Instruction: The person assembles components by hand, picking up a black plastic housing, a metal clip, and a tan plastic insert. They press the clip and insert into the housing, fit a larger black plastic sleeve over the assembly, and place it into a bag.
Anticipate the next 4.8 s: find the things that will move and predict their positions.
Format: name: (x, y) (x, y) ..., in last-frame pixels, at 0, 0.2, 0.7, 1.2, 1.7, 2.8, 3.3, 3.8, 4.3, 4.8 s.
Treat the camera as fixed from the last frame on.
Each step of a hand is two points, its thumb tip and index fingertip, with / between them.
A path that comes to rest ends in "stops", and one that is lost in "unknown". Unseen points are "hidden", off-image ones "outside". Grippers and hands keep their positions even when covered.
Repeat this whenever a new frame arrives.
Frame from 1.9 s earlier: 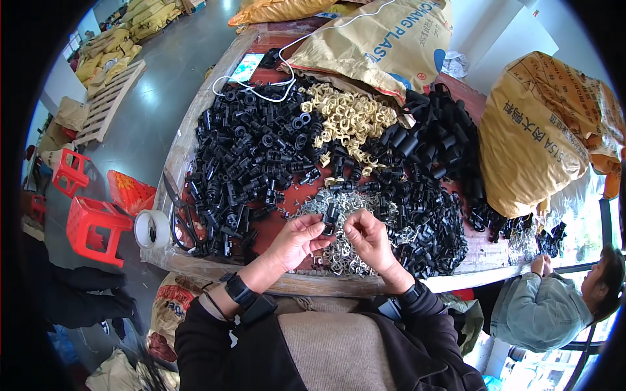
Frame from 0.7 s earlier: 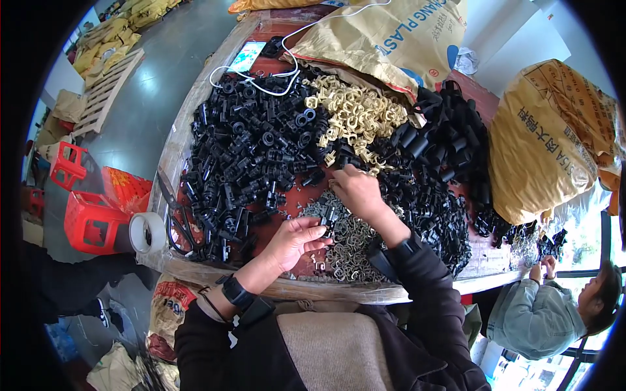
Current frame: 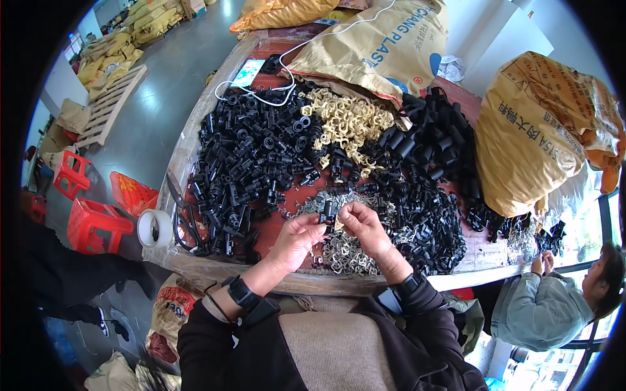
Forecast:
small black plastic housing: (328, 214) (328, 215) (335, 221) (339, 232) (333, 222) (333, 222) (341, 226) (341, 239) (346, 245) (340, 224)
tan plastic insert: (338, 224) (339, 226) (336, 233) (341, 243) (332, 233) (331, 231) (338, 237) (340, 237) (347, 242) (338, 233)
small black plastic clip: hidden hidden hidden hidden hidden (359, 229) (357, 235) (347, 241) hidden hidden
left hand: (320, 228)/(324, 217) (321, 230)/(325, 217) (325, 230)/(329, 226) (333, 241)/(338, 240) (327, 230)/(331, 230) (328, 229)/(332, 230) (335, 235)/(340, 233) (337, 238)/(343, 236) (340, 242)/(349, 244) (331, 228)/(335, 226)
right hand: (341, 216)/(341, 222) (339, 224)/(342, 225) (341, 231)/(345, 230) (342, 240)/(351, 237) (420, 241)/(427, 240) (365, 229)/(359, 218) (357, 238)/(356, 230) (345, 246)/(346, 232) (346, 256)/(349, 241) (425, 170)/(431, 164)

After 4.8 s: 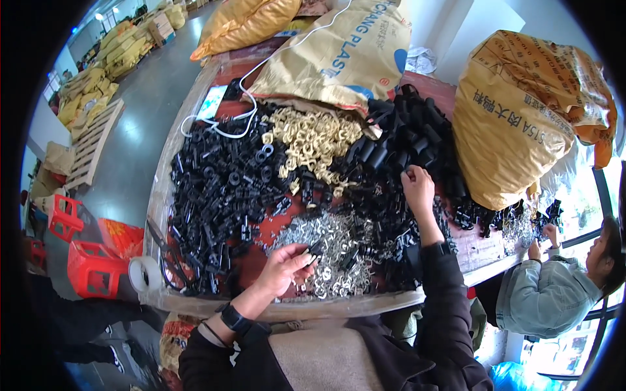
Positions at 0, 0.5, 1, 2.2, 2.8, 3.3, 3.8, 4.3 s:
small black plastic housing: (315, 250) (315, 249) (315, 258) (316, 269) (317, 275) (323, 278) stops
tan plastic insert: (312, 261) (310, 257) (307, 263) (314, 268) (314, 273) (316, 277) (319, 284) (317, 279)
large black plastic sleeve: hidden (395, 176) (425, 193) (336, 272) (334, 275) (343, 277) (341, 286) (338, 282)
left hand: (306, 257)/(311, 252) (305, 255)/(308, 248) (302, 263)/(309, 255) (313, 270)/(315, 263) (315, 280)/(317, 274) (319, 283)/(320, 276) (321, 293)/(321, 284) (319, 285)/(322, 280)
right hand: (400, 177)/(406, 170) (394, 186)/(404, 170) (444, 186)/(435, 179) (334, 286)/(322, 259) (334, 287)/(316, 256) (342, 291)/(323, 259) (340, 301)/(323, 267) (339, 295)/(322, 266)

